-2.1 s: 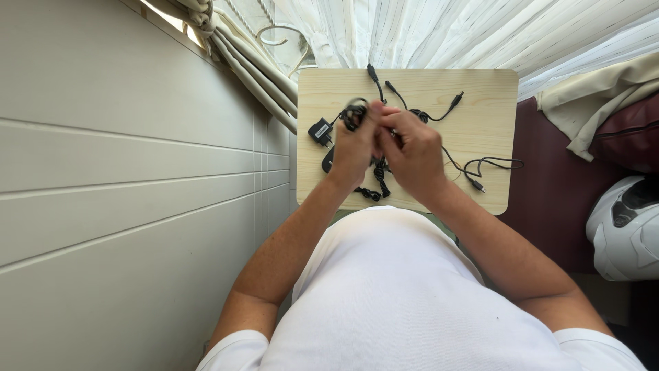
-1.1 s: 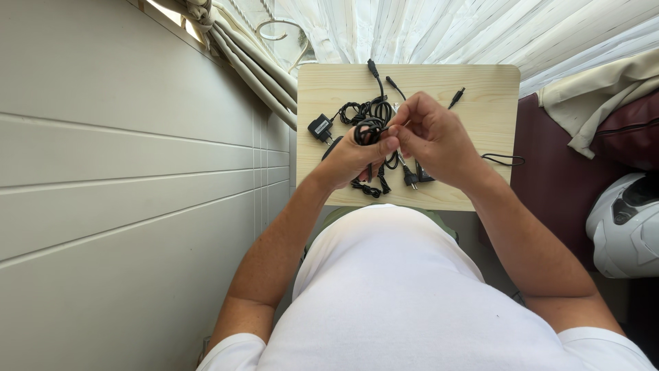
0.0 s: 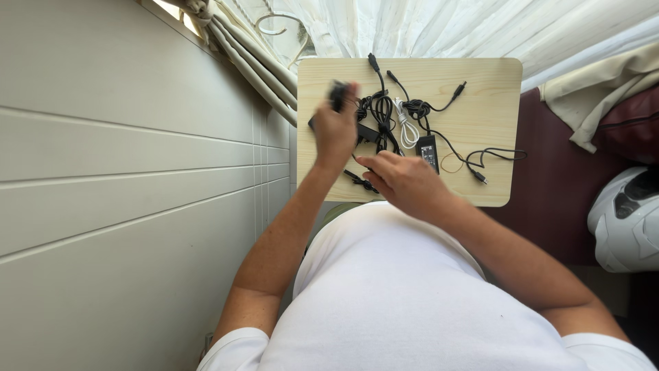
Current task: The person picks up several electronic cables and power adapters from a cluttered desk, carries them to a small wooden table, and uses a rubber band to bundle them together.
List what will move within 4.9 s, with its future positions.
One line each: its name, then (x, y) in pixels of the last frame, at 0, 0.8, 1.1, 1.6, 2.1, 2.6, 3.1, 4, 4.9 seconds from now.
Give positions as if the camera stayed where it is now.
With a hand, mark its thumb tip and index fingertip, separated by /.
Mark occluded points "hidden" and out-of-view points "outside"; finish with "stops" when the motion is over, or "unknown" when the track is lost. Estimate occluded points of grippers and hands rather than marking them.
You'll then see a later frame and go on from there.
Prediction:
black power cord with two-pin plug: (338, 100) (388, 163) (395, 189) (445, 193) (428, 178) (434, 172) (480, 148) (433, 146) (374, 145)
left hand: (343, 84)/(346, 115) (407, 181)/(396, 178) (391, 194)/(388, 194) (433, 196)/(431, 195) (440, 182)/(433, 194) (450, 169)/(448, 176) (500, 148)/(499, 141) (458, 137)/(463, 152) (401, 158)/(394, 166)
right hand: (365, 174)/(363, 158) (386, 149)/(391, 135) (399, 192)/(390, 150) (451, 202)/(459, 195) (481, 185)/(490, 173) (496, 172)/(493, 166) (517, 167)/(521, 151) (474, 172)/(472, 163) (389, 132)/(399, 133)

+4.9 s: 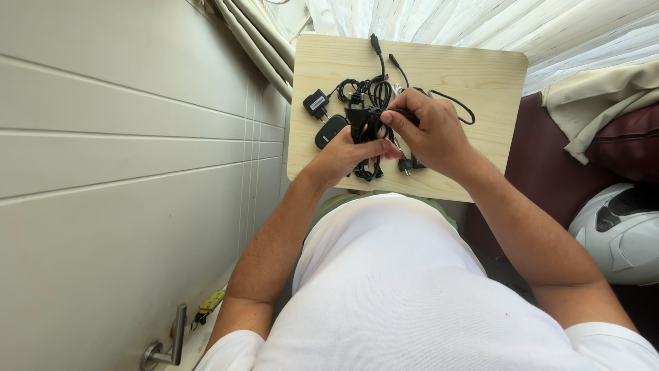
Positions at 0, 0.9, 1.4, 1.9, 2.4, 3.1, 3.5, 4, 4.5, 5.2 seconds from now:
black power cord with two-pin plug: (368, 128) (359, 109) (320, 87) (377, 136) (364, 115) (389, 134) (384, 117) (369, 112) (381, 142) (387, 146)
left hand: (393, 145)/(385, 152) (387, 114)/(399, 102) (328, 66)/(339, 96) (395, 153)/(384, 157) (387, 123)/(397, 128) (402, 156)/(395, 157) (405, 147)/(399, 143) (392, 127)/(386, 138) (399, 163)/(382, 166) (410, 158)/(384, 172)
right hand: (384, 116)/(394, 118) (386, 116)/(384, 114) (373, 141)/(370, 130) (398, 121)/(406, 119) (412, 111)/(407, 108) (371, 140)/(389, 113) (403, 95)/(388, 112) (396, 138)/(391, 151) (404, 136)/(410, 139) (423, 130)/(429, 111)

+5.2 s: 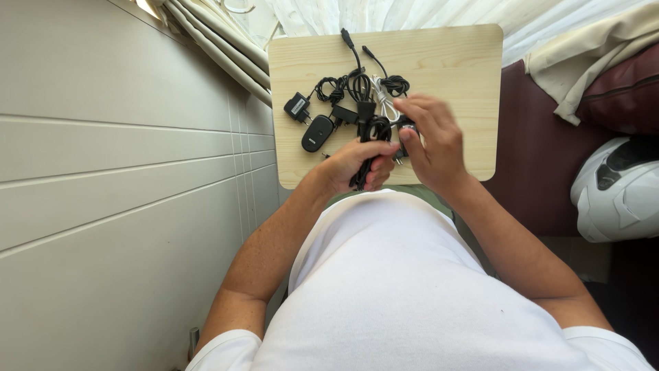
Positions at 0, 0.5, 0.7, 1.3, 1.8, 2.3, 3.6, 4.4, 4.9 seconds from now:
black power cord with two-pin plug: (372, 140) (384, 135) (392, 148) (398, 159) (414, 148) (417, 144) (406, 145) (361, 131) (372, 141)
tan rubber band: (436, 138) (436, 138) (436, 138) (436, 138) (436, 138) (431, 139) hidden (371, 138) (370, 133)
left hand: (397, 149)/(373, 166) (406, 155)/(393, 151) (411, 172)/(403, 169) (410, 180)/(406, 173) (427, 169)/(422, 169) (421, 160)/(412, 161) (390, 142)/(388, 138) (371, 147)/(365, 153) (354, 144)/(350, 140)
right hand: (404, 119)/(408, 99) (395, 132)/(386, 122) (398, 138)/(376, 124) (391, 143)/(388, 147) (418, 137)/(405, 139) (442, 148)/(443, 146) (406, 172)/(403, 125) (372, 140)/(387, 118) (366, 164)/(367, 118)

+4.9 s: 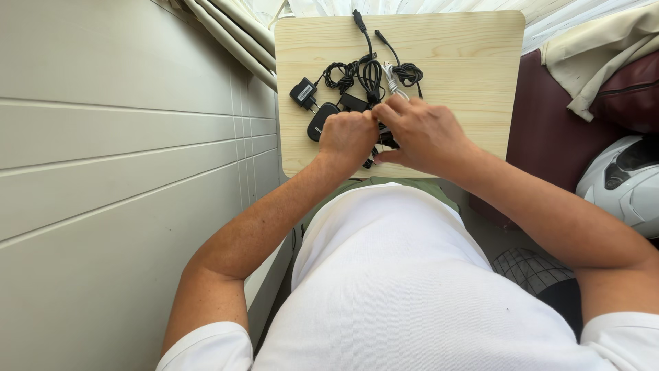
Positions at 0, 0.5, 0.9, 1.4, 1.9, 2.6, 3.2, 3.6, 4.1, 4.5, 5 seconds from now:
black power cord with two-pin plug: (383, 134) (389, 135) (363, 111) (361, 109) (397, 132) (390, 110) (380, 122) (402, 111) (431, 143) (416, 138) (399, 111)
tan rubber band: (383, 127) (382, 122) (381, 119) (389, 110) (428, 115) (382, 138) (395, 129) (411, 115) (407, 132) (405, 142) (405, 116)
left hand: (364, 136)/(360, 132) (381, 127)/(374, 117) (358, 121)/(352, 115) (382, 115)/(379, 117) (386, 149)/(386, 133) (393, 131)/(383, 123) (397, 136)/(398, 119) (427, 120)/(405, 104) (407, 140)/(412, 135) (431, 154)/(418, 122) (400, 129)/(397, 98)
right hand: (377, 159)/(381, 111) (381, 152)/(388, 122) (386, 148)/(409, 119) (431, 113)/(422, 88) (431, 141)/(405, 98) (388, 171)/(375, 158) (444, 149)/(438, 160) (427, 130)/(471, 77) (435, 118)/(432, 93) (436, 127)/(424, 146) (424, 133)/(419, 139)

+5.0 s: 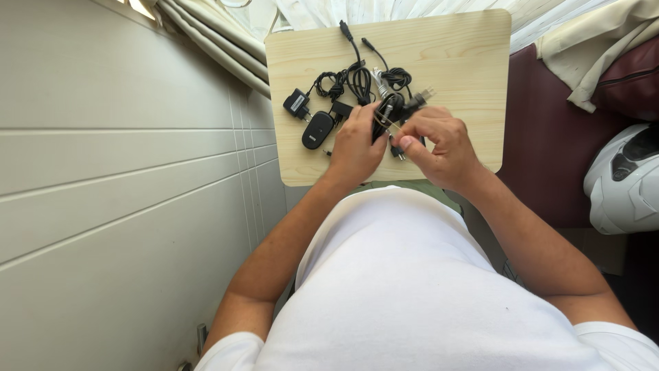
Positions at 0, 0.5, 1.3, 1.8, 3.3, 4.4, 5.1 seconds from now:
black power cord with two-pin plug: (383, 117) (388, 136) (378, 122) (366, 124) (375, 132) (383, 107) (399, 134)
tan rubber band: (385, 123) (390, 132) (380, 124) (381, 127) (388, 129) (411, 96) (413, 108)
left hand: (385, 135)/(379, 105) (392, 142)/(392, 120) (390, 136)/(388, 114) (378, 138)/(383, 118) (377, 104)/(387, 120) (388, 116)/(376, 85) (392, 139)/(399, 104)
right hand: (404, 139)/(400, 144) (411, 131)/(414, 137) (406, 127)/(410, 136) (413, 132)/(423, 141) (401, 130)/(401, 143) (392, 113)/(406, 76) (408, 111)/(407, 99)

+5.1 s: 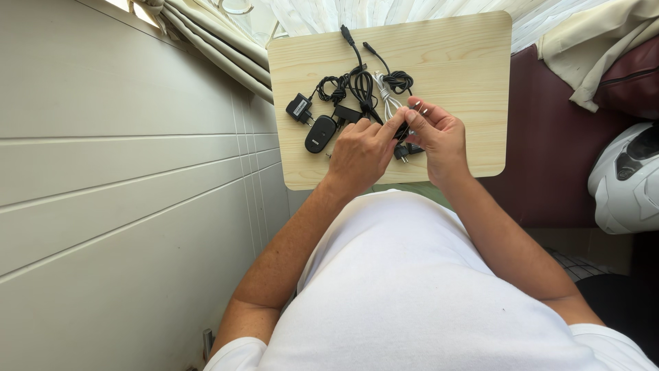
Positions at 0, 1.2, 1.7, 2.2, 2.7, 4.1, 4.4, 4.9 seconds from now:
black power cord with two-pin plug: (403, 136) (373, 145) (372, 141) (390, 147) (406, 132) (437, 118) (460, 117) (505, 106)
tan rubber band: (417, 109) (379, 138) (373, 139) (390, 145) (399, 127) (440, 115) (457, 115) (506, 105)
left hand: (396, 141)/(402, 106) (367, 127)/(378, 127) (365, 120)/(374, 127) (382, 123)/(400, 128) (391, 149)/(398, 159) (402, 129)/(429, 135) (431, 125)/(448, 140) (522, 139)/(492, 122)
right hand: (411, 113)/(410, 100) (404, 135)/(403, 136) (399, 154)/(403, 134) (404, 122)/(391, 125) (408, 118)/(396, 109) (437, 122)/(421, 108) (478, 111)/(449, 109) (517, 107)/(494, 108)

